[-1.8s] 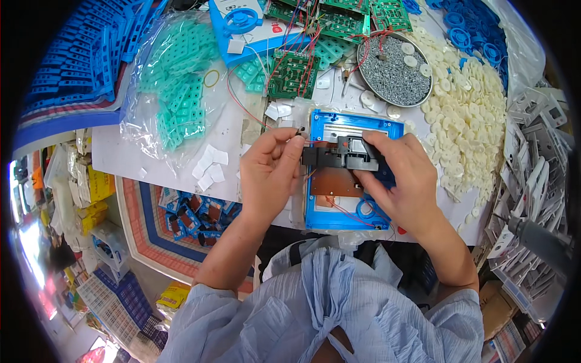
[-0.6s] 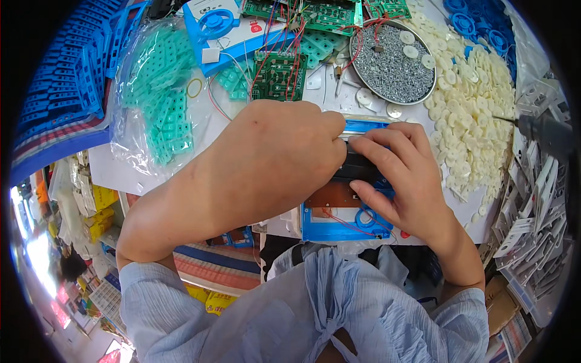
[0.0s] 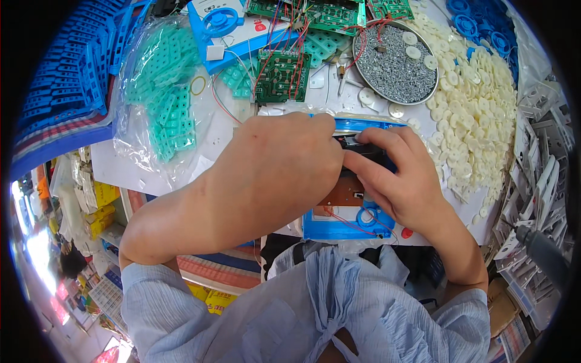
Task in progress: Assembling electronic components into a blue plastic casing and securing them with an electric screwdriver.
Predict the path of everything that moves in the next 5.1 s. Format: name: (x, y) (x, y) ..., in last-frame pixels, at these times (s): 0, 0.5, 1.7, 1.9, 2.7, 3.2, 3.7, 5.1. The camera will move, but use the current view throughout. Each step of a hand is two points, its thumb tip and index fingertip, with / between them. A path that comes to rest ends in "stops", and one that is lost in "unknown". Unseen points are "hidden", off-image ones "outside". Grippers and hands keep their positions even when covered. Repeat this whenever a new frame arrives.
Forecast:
black plastic mechanism module: (356, 151) (338, 160) (337, 159) (335, 159) (335, 159) (339, 161) (341, 160) (347, 158)
left hand: (310, 164)/(309, 159) (321, 146)/(316, 143) (327, 139)/(316, 136) (328, 141)/(316, 143) (327, 137)/(317, 140) (331, 138)/(320, 139) (333, 139)/(321, 139) (328, 148)/(321, 143)
right hand: (367, 178)/(347, 156) (364, 179)/(344, 149) (362, 175)/(347, 141) (363, 177)/(347, 142) (364, 175)/(349, 143) (365, 177)/(350, 142) (366, 177)/(353, 141) (365, 175)/(357, 135)

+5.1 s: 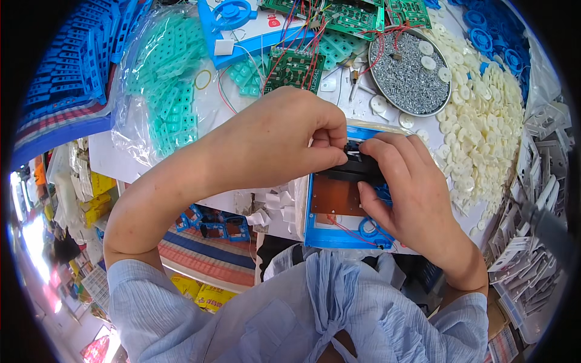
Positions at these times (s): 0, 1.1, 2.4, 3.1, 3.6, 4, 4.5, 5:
gray electric screwdriver: (553, 232) (553, 232) (553, 232) (553, 232) (553, 232) (553, 232) (546, 230) (490, 314)
left hand: (337, 156)/(329, 150) (340, 146)/(333, 142) (346, 139)/(334, 135) (345, 132)/(332, 126) (395, 71)/(393, 66) (404, 76)/(389, 71) (373, 174)/(384, 165) (357, 223)/(367, 212)
right hand: (371, 184)/(368, 145) (372, 185)/(371, 139) (383, 190)/(364, 153) (380, 184)/(370, 119) (384, 188)/(380, 121) unknown

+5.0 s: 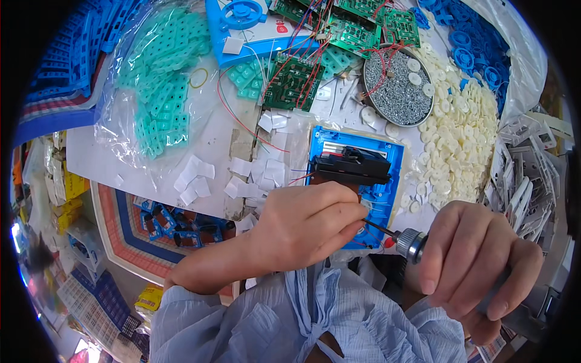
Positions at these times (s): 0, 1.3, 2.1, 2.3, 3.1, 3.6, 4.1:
black plastic mechanism module: (352, 167) (348, 169) (351, 167) (351, 167) (382, 164) stops
gray electric screwdriver: (490, 281) (473, 229) (454, 224) (458, 223) (503, 254) (510, 267) (521, 245)
left hand: (350, 224)/(362, 213) (321, 194)/(323, 168) (324, 195)/(328, 164) (325, 197)/(328, 166) (363, 184)/(375, 171) (361, 208)/(374, 203) (366, 196)/(368, 161)
right hand: (465, 356)/(491, 309) (457, 288)/(472, 202) (415, 279)/(437, 204) (427, 286)/(449, 214) (489, 320)/(516, 262) (515, 326)/(534, 275) (529, 296)/(552, 231)

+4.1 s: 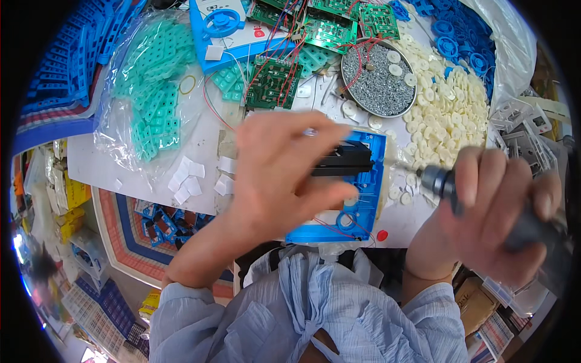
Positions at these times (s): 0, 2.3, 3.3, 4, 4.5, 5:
black plastic mechanism module: (341, 161) (302, 192) (297, 190) (300, 194) (304, 195) (323, 191)
gray electric screwdriver: (510, 221) (517, 131) stops
left hand: (346, 185)/(342, 149) (300, 182)/(297, 171) (301, 182)/(297, 175) (302, 184)/(303, 174) (296, 189)/(307, 168) (294, 219)/(304, 184)
right hand: (526, 277)/(545, 200) (337, 221)/(318, 180) (340, 213)/(322, 183) (342, 226)/(318, 183) (344, 214)/(326, 182) (437, 343)/(431, 299)

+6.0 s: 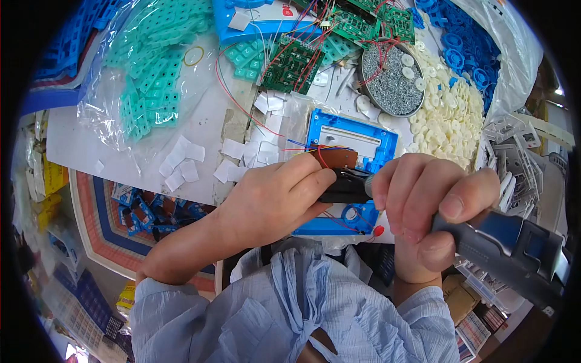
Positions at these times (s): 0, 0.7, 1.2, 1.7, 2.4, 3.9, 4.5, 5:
black plastic mechanism module: (345, 186) (342, 187) (345, 177) (353, 146) (346, 138) (339, 129) stops
gray electric screwdriver: (472, 234) (452, 252) (534, 229) (534, 229) (534, 229) (534, 229) (534, 229) (548, 203)
left hand: (317, 209)/(332, 176) (319, 209)/(330, 181) (321, 195)/(331, 160) (318, 172)/(322, 126) (318, 178)/(338, 142) (315, 180)/(337, 138) (311, 180)/(340, 138) (384, 87)/(385, 81)
right hand: (431, 271)/(454, 206) (367, 261)/(409, 216) (482, 287)/(541, 258) (371, 172)/(375, 134) (371, 161)/(371, 124) (365, 151)/(365, 122) (361, 152)/(366, 120) (554, 187)/(555, 136)

